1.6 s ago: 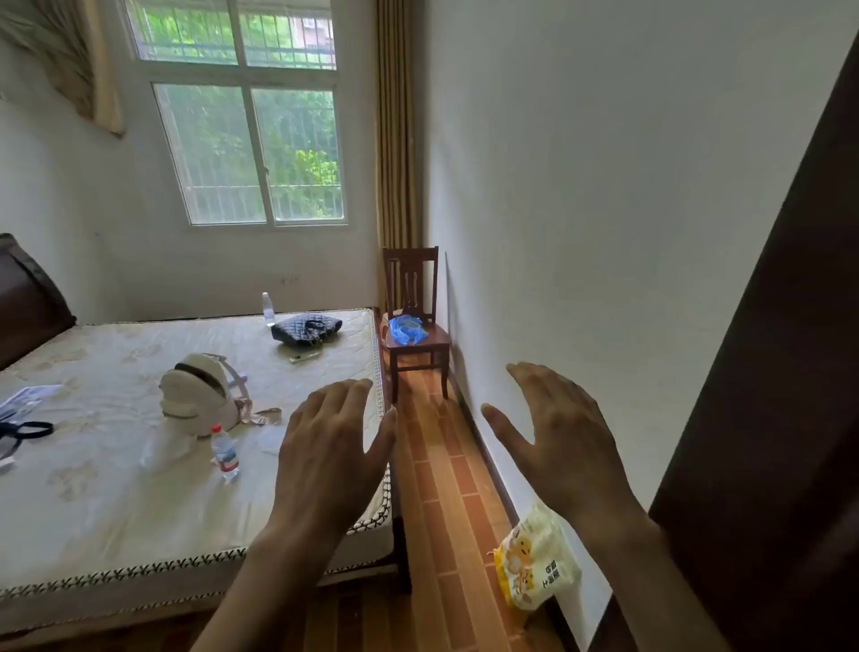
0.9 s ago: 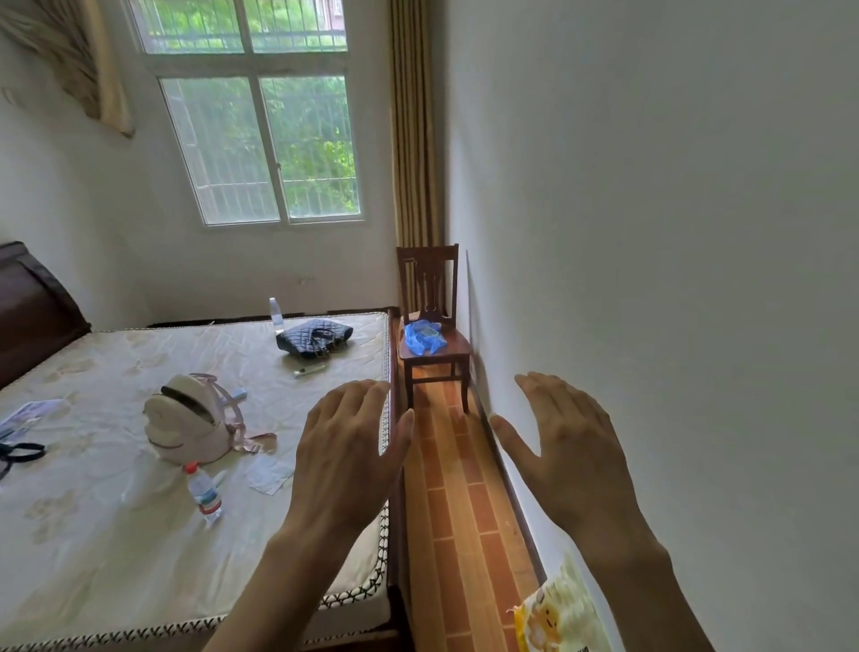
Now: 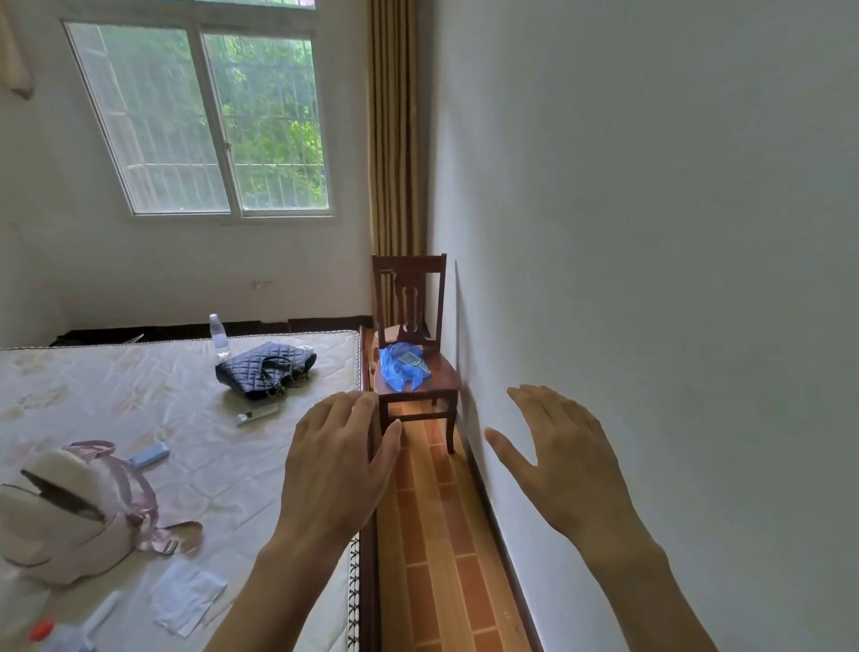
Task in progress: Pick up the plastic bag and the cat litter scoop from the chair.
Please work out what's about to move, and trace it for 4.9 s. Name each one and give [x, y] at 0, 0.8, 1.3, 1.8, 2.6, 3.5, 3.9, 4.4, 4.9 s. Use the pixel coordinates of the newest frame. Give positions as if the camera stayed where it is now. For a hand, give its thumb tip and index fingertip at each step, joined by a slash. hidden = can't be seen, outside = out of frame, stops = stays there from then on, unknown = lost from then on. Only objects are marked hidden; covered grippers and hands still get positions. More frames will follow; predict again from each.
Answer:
blue plastic bag: [401, 367] [401, 367] [401, 367] [401, 367] [401, 367] [400, 365] [402, 368] [400, 361] [396, 338]
pale green slotted litter scoop: [408, 360] [408, 360] [408, 360] [408, 360] [408, 360] [411, 359] [412, 362] [414, 357] [415, 326]
left hand: [394, 426]/[375, 406] [425, 307]/[414, 304] [415, 288]/[407, 286] [401, 273]/[394, 272] [407, 331]/[399, 332] [403, 380]/[404, 379] [414, 380]/[411, 378] [409, 369]/[408, 369] [396, 332]/[394, 332]
right hand: [491, 432]/[513, 405] [469, 306]/[477, 298] [449, 291]/[458, 283] [432, 277]/[441, 270] [428, 320]/[432, 315] [419, 364]/[419, 358] [422, 369]/[422, 365] [423, 362]/[424, 361] [421, 328]/[423, 331]

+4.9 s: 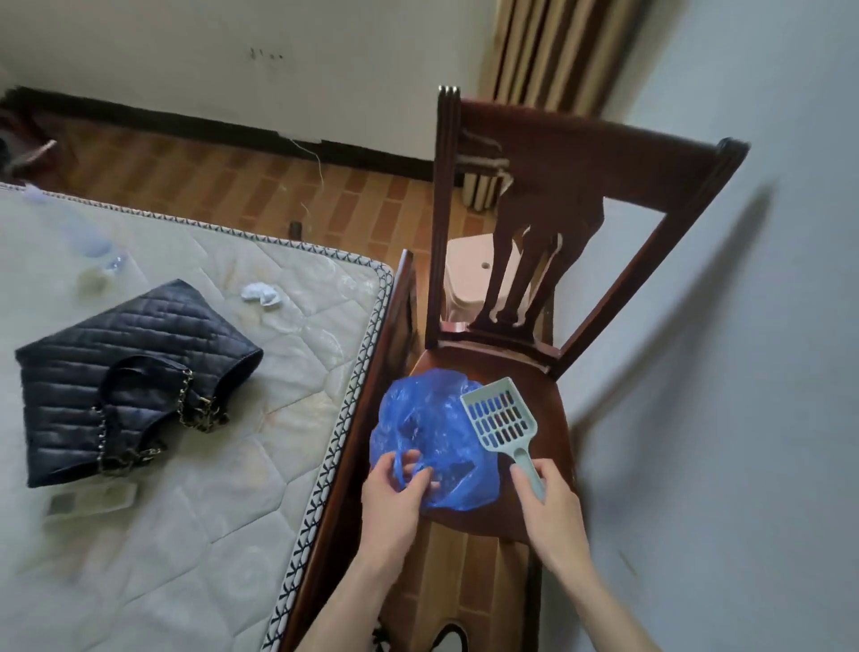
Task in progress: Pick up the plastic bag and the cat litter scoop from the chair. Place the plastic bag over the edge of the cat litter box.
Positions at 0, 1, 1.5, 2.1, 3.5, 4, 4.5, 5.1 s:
blue plastic bag: [434, 438] [41, 609] outside hidden hidden hidden hidden hidden
pale green slotted litter scoop: [503, 423] [24, 443] outside hidden hidden hidden hidden hidden
left hand: [425, 470]/[420, 462] outside unknown
right hand: [518, 467]/[520, 481] [63, 516]/[112, 517] outside unknown

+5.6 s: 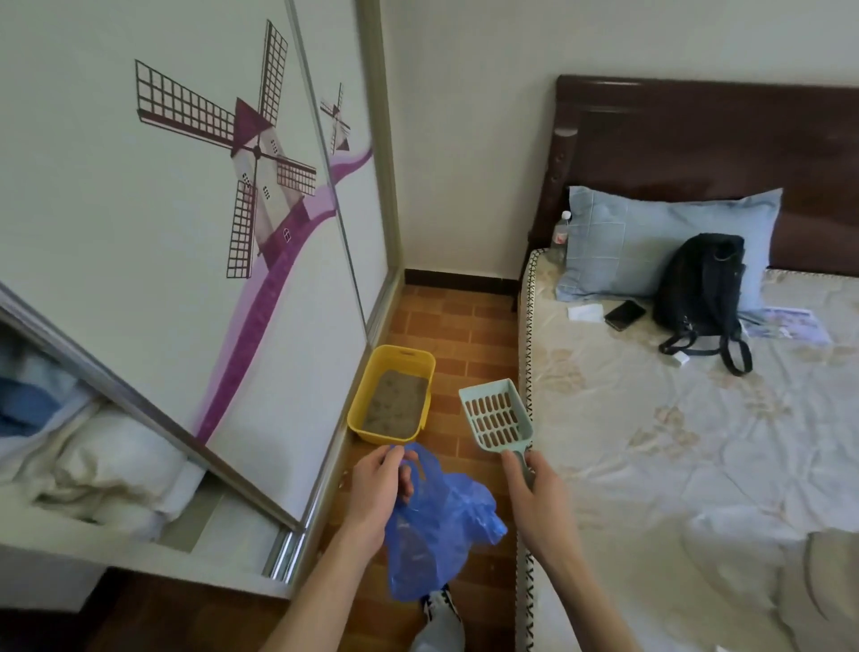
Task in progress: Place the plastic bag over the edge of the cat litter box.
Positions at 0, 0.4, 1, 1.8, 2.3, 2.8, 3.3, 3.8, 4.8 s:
blue plastic bag: [436, 522] [426, 423] [403, 357] [399, 352] [401, 385] [399, 421] [408, 432] [388, 442] [402, 449]
pale green slotted litter scoop: [498, 421] [477, 338] [419, 286] [390, 320] [423, 335] [436, 367] [438, 385] [398, 412] [415, 413]
left hand: [397, 452]/[416, 464] [403, 374]/[418, 385] [388, 331]/[401, 337] [394, 345]/[396, 350] [365, 404]/[375, 402] [349, 440]/[354, 441] [366, 438]/[369, 431] [367, 442]/[357, 440] [364, 445]/[363, 438]
right hand: [506, 452]/[505, 470] [483, 358]/[485, 375] [430, 299]/[436, 313] [401, 330]/[405, 337] [427, 346]/[429, 354] [440, 378]/[446, 382] [443, 396]/[448, 400] [408, 421]/[411, 423] [423, 423]/[425, 424]

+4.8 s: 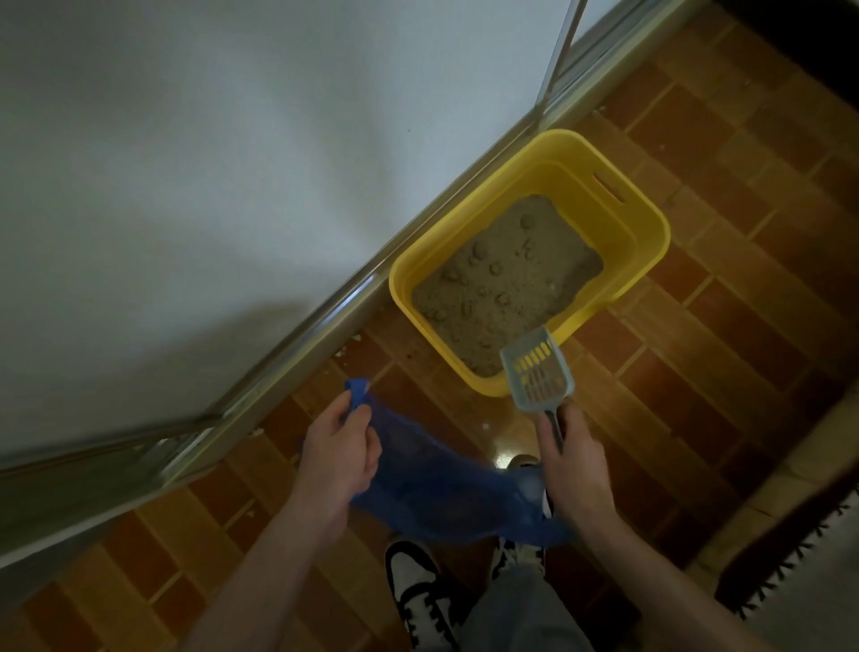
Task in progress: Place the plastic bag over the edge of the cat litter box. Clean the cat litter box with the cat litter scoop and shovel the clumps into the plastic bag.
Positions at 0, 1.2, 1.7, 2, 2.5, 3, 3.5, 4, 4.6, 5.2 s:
blue plastic bag: [443, 487] [420, 414] [411, 414] [411, 416] [415, 412] [417, 407] [427, 405] [405, 414] [389, 430] [388, 444]
pale green slotted litter scoop: [540, 375] [491, 305] [487, 310] [476, 315] [479, 314] [472, 305] [479, 300] [481, 308] [480, 320] [413, 385]
left hand: [361, 404]/[368, 380] [403, 296]/[416, 299] [393, 289]/[399, 302] [388, 297]/[404, 314] [400, 289]/[409, 308] [396, 283]/[399, 308] [414, 279]/[425, 291] [392, 298]/[400, 317] [396, 309]/[395, 310] [403, 316]/[405, 328]
right hand: [540, 418]/[544, 419] [502, 316]/[510, 315] [497, 317]/[506, 314] [486, 324]/[492, 316] [487, 324]/[498, 337] [482, 320]/[488, 336] [490, 316]/[488, 332] [494, 326]/[491, 343] [491, 343]/[487, 357] [426, 404]/[435, 415]

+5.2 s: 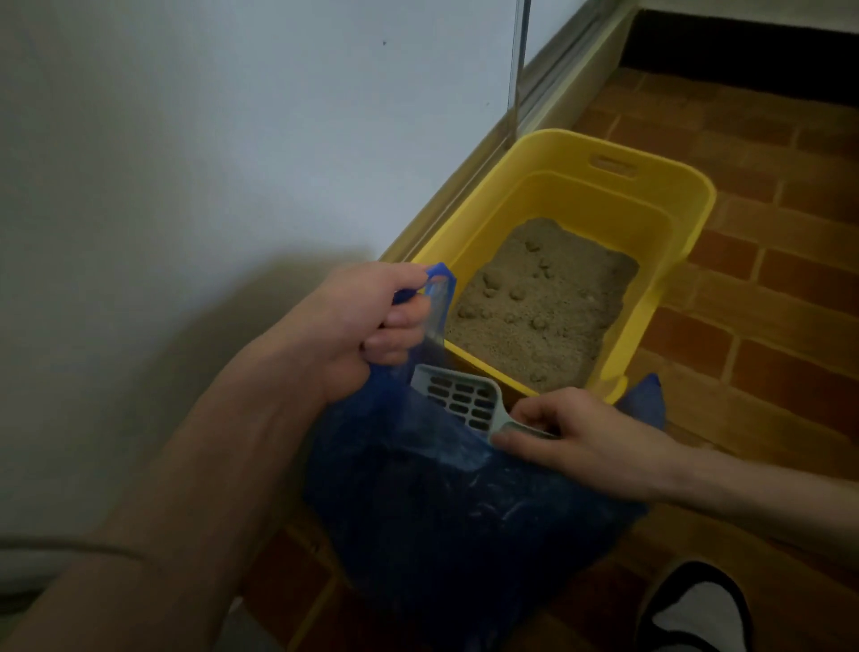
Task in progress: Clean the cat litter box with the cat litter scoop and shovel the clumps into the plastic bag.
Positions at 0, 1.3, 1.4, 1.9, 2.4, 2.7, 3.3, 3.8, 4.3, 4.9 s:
blue plastic bag: [450, 511] [430, 489] [432, 488] [439, 472] [438, 472] [436, 468] [439, 462] [433, 468] [416, 479] [422, 486]
pale green slotted litter scoop: [463, 407] [472, 340] [507, 289] [502, 293] [485, 297] [485, 300] [507, 274] [465, 344] [432, 398] [439, 387]
left hand: [426, 277]/[433, 291] [379, 310]/[398, 288] [383, 307]/[404, 283] [386, 299]/[410, 300] [383, 301]/[401, 289] [380, 301]/[402, 294] [381, 288]/[404, 299] [377, 289]/[368, 315] [378, 294]/[377, 331] [373, 297]/[385, 321]
right hand: [493, 430]/[512, 453] [512, 362]/[507, 361] [540, 313]/[546, 321] [519, 304]/[524, 309] [500, 308]/[504, 317] [498, 311]/[503, 329] [526, 293]/[530, 319] [512, 363]/[512, 391] [461, 422]/[470, 426] [477, 399]/[476, 397]

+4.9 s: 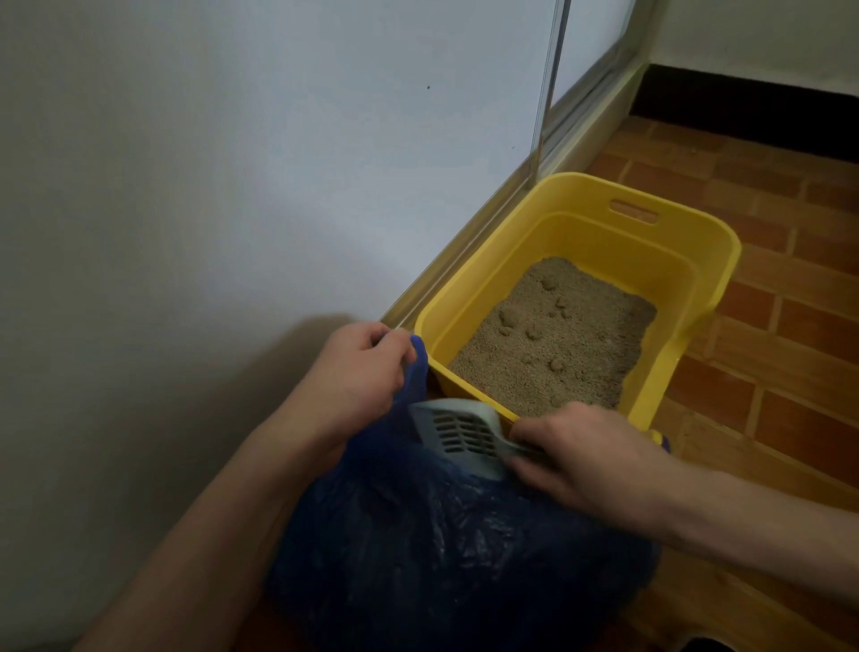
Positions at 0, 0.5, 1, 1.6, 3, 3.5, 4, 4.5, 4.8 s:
blue plastic bag: [450, 551] [461, 536] [459, 515] [459, 514] [461, 540] [454, 561] [441, 558] [456, 546] [459, 542]
pale green slotted litter scoop: [464, 436] [560, 302] [533, 305] [530, 309] [514, 353] [453, 459] [459, 475] [479, 413] [559, 324]
left hand: [401, 338]/[413, 364] [419, 327]/[433, 343] [414, 315]/[430, 346] [410, 322]/[423, 347] [396, 323]/[422, 336] [394, 324]/[421, 335] [403, 341]/[429, 351] [399, 333]/[422, 342] [407, 333]/[430, 341]
right hand: [507, 452]/[503, 448] [580, 317]/[590, 335] [546, 316]/[557, 326] [543, 325]/[539, 338] [558, 371]/[555, 404] [480, 472]/[504, 501] [485, 491]/[496, 491] [516, 427]/[517, 432] [587, 337]/[598, 360]

